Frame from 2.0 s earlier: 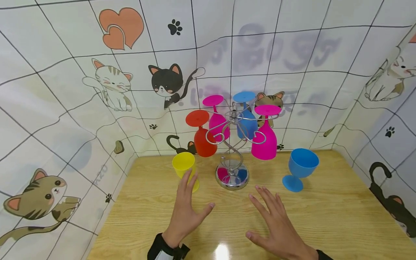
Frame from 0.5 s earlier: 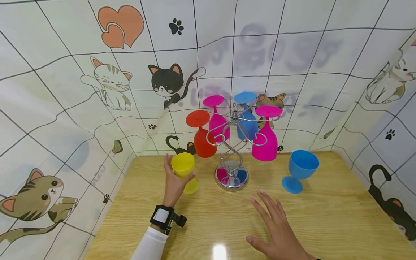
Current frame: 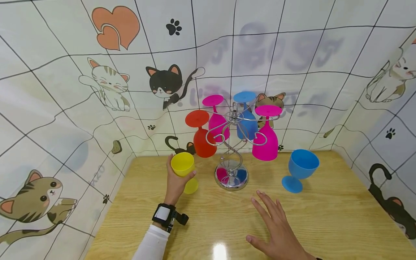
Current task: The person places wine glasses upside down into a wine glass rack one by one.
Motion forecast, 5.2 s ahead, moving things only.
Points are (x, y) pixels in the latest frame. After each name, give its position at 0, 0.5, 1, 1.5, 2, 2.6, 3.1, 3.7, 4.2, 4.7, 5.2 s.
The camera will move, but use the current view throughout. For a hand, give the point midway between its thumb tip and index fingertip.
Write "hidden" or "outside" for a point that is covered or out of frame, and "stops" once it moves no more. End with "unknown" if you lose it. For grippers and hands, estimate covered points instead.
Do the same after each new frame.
yellow plastic wine glass: (185, 170) (185, 170) (184, 173) (194, 179) (212, 187) (233, 198) (242, 201) (243, 204) (243, 204) (243, 203) (246, 199)
left hand: (185, 163) (188, 163) (188, 166) (198, 173) (218, 182) (239, 193) (248, 196) (249, 200) (248, 200) (247, 201) (238, 198)
right hand: (251, 218) (248, 216) (248, 209) (252, 200) (254, 195) (250, 192) (247, 195) (246, 199) (245, 199) (244, 199) (249, 194)

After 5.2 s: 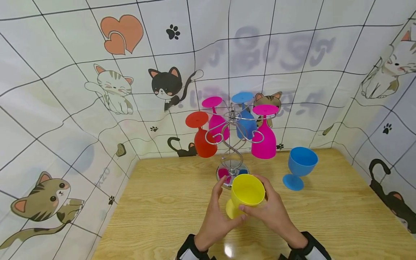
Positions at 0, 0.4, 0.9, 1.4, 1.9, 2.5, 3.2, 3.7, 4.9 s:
yellow plastic wine glass: (245, 195) (245, 189) (240, 188) (234, 194) (232, 195) (226, 194) (227, 194) (229, 197) (232, 196)
left hand: (238, 195) (223, 197) (233, 199) (226, 191) (227, 190) (222, 187) (227, 188) (235, 193) (239, 195)
right hand: (249, 190) (252, 184) (248, 186) (241, 192) (239, 193) (243, 191) (241, 196) (238, 201) (238, 203)

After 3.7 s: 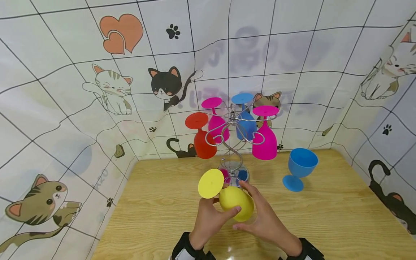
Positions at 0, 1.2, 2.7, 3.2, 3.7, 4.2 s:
yellow plastic wine glass: (229, 199) (232, 198) (237, 199) (232, 184) (232, 169) (232, 153)
left hand: (236, 195) (239, 197) (243, 203) (238, 186) (237, 172) (236, 156)
right hand: (239, 204) (239, 205) (242, 206) (250, 210) (257, 221) (258, 222)

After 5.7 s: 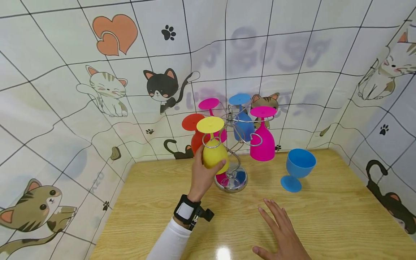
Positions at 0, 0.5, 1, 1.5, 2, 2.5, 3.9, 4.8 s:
yellow plastic wine glass: (214, 149) (209, 151) (208, 153) (209, 158) (215, 160) (219, 160) (216, 163) (216, 163)
left hand: (218, 152) (214, 153) (213, 157) (213, 161) (220, 163) (223, 162) (215, 180) (231, 220)

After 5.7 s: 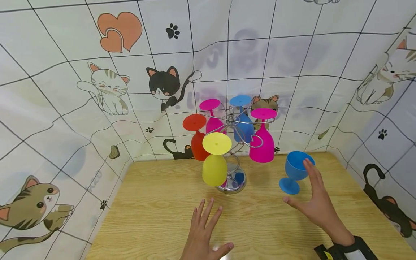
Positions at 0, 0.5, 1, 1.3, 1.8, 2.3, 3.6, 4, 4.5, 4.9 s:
blue plastic wine glass: (296, 171) (296, 171) (296, 171) (298, 170) (298, 170) (299, 171) (284, 182) (274, 188) (260, 192) (249, 195)
left hand: (231, 226) (231, 227) (231, 226) (231, 225) (230, 226) (231, 226) (229, 220) (229, 217) (233, 204) (242, 199)
right hand: (297, 181) (310, 166) (310, 162) (306, 162) (303, 161) (304, 161) (288, 173) (277, 178) (262, 184) (251, 188)

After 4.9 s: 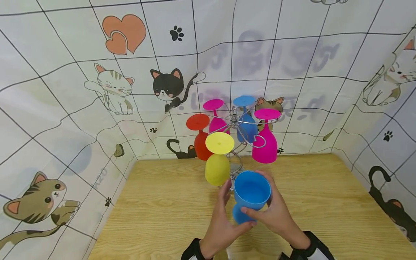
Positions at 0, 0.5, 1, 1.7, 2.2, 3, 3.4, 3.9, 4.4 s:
blue plastic wine glass: (250, 196) (244, 198) (244, 198) (237, 199) (233, 200) (229, 200) (231, 202) stops
left hand: (243, 199) (246, 197) (245, 196) (240, 197) (241, 201) (244, 205) (246, 210) stops
right hand: (252, 188) (247, 192) (246, 191) (254, 192) (255, 196) (246, 205) stops

